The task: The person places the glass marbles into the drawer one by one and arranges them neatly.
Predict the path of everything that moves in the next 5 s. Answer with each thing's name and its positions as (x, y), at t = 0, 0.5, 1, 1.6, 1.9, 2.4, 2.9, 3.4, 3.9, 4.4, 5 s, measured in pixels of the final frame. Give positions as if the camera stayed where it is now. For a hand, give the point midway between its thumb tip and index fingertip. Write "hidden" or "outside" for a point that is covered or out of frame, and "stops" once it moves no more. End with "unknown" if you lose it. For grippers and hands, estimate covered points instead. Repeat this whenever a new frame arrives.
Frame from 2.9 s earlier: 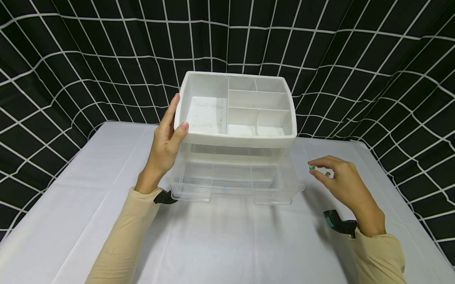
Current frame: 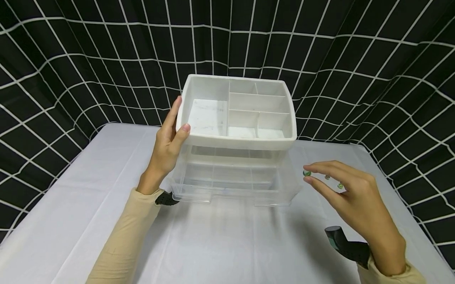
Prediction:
green glass marble: (307, 173) (299, 175) (283, 175) (265, 173) (260, 175) (251, 178) (245, 182) (243, 185) (238, 186) stops
right hand: (311, 176) (304, 176) (286, 177) (270, 177) (265, 178) (254, 179) (248, 184) (247, 186) (244, 183) (256, 178) (277, 175)

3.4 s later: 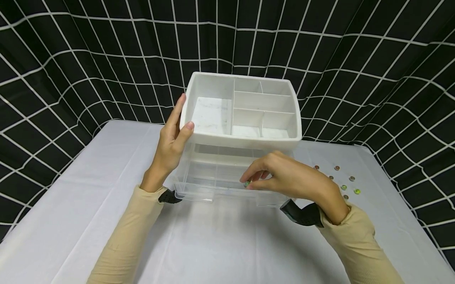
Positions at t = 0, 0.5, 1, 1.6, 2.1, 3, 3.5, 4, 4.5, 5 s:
right hand: (251, 186) (248, 183) (259, 178) (281, 175) (298, 175) (314, 182) (321, 189) (324, 189) (333, 187) (338, 186)

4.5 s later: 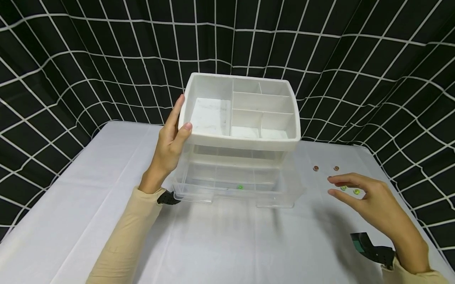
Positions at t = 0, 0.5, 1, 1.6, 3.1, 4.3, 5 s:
right hand: (333, 188) (337, 186) (341, 188) (345, 193) (349, 200) (345, 201) (343, 199)

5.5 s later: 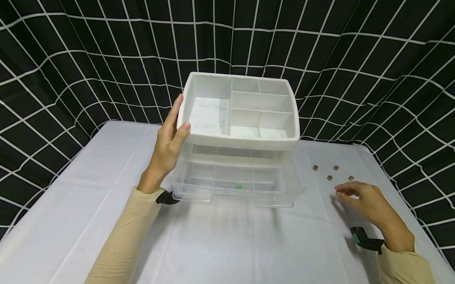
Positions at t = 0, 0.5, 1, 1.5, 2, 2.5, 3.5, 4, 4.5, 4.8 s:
amber glass marble: (338, 192) (337, 190) (334, 188) (331, 187) (327, 187) (325, 187) (318, 189) (313, 181) (304, 173) (294, 172)
right hand: (340, 193) (338, 191) (335, 189) (332, 188) (329, 188) (326, 190) (321, 193) (317, 184) (308, 178) (298, 177)

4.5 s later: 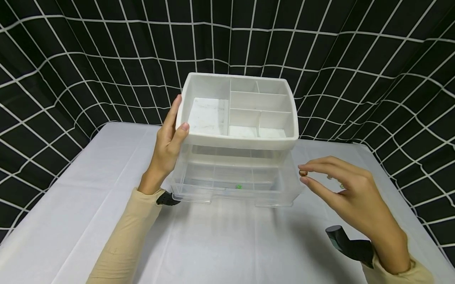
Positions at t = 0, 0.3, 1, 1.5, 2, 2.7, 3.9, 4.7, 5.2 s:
amber glass marble: (303, 173) (293, 171) (270, 174) (262, 175) (254, 179) (251, 181) (236, 187) stops
right hand: (307, 177) (297, 176) (276, 178) (267, 178) (259, 183) (253, 186) (276, 169) (298, 161) (301, 160)

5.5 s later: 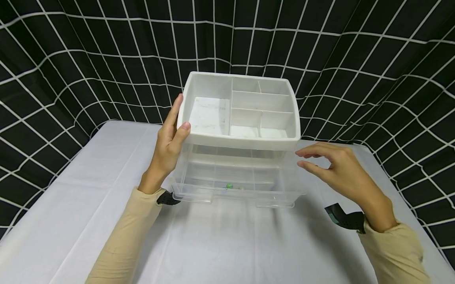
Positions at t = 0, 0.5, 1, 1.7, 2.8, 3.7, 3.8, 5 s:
right hand: (303, 160) (307, 158) (311, 158) (315, 158) (319, 164) (318, 169) (318, 169) (320, 164)

